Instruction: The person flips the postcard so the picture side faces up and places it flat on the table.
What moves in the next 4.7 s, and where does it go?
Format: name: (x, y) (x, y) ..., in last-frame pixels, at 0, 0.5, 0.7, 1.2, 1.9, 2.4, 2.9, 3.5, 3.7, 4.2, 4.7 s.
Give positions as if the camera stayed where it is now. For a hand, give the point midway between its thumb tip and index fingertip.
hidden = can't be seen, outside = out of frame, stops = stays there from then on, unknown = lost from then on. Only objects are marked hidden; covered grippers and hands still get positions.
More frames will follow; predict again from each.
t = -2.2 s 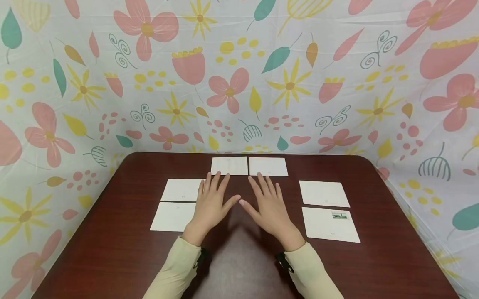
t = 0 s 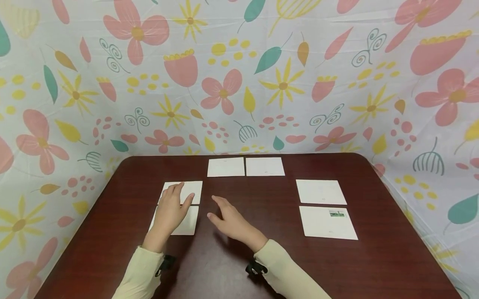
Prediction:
left hand: (196, 189) (183, 193) (178, 197) (172, 203) (172, 204) (171, 204) (166, 201) stops
right hand: (218, 205) (208, 212) (206, 214) (203, 218) (199, 221) (201, 220) (202, 219) (203, 216) (203, 215) (206, 212) (208, 212)

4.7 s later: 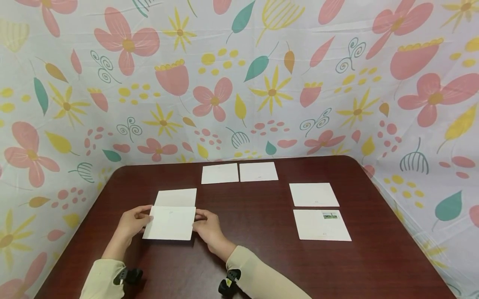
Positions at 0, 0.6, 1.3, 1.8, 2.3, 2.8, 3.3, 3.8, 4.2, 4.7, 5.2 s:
left hand: (159, 213) (158, 214) (152, 207) (157, 208) (159, 216) (163, 218) (161, 219) stops

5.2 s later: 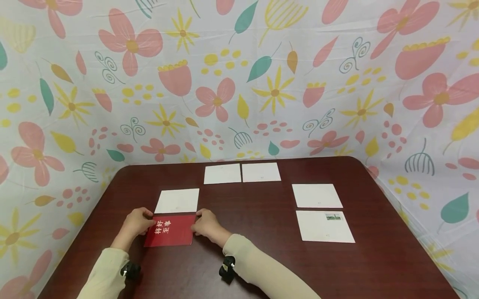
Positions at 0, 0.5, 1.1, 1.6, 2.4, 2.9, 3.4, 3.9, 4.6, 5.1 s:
left hand: (160, 219) (163, 208) (159, 196) (162, 194) (163, 196) (163, 197) (165, 198) (164, 198) (162, 193) (157, 190)
right hand: (201, 222) (208, 206) (204, 194) (200, 196) (202, 195) (203, 194) stops

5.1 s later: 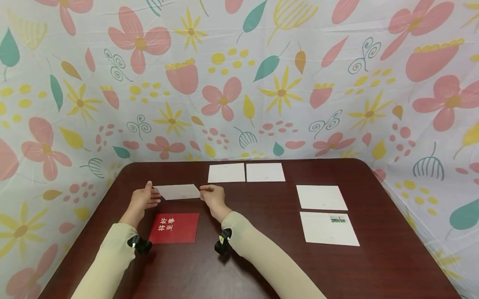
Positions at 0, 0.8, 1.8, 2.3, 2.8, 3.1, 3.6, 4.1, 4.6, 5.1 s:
left hand: (162, 188) (171, 194) (175, 195) (174, 195) (175, 195) (179, 191) (201, 180) (211, 173) (216, 168) (216, 168)
right hand: (208, 190) (211, 191) (210, 193) (209, 194) (209, 194) (210, 193) (220, 185) (237, 173) (247, 168) (247, 168)

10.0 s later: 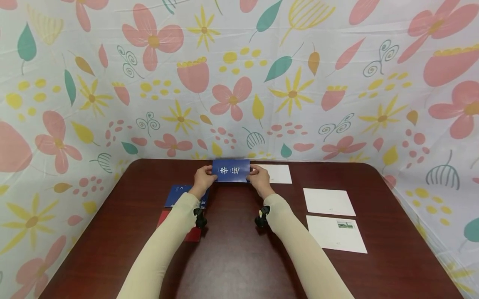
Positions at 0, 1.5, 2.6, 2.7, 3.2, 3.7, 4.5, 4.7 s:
left hand: (223, 171) (224, 175) (240, 167) (244, 166) (259, 172) (265, 175) stops
right hand: (256, 171) (254, 176) (279, 166) (284, 166) (294, 170) (295, 174) stops

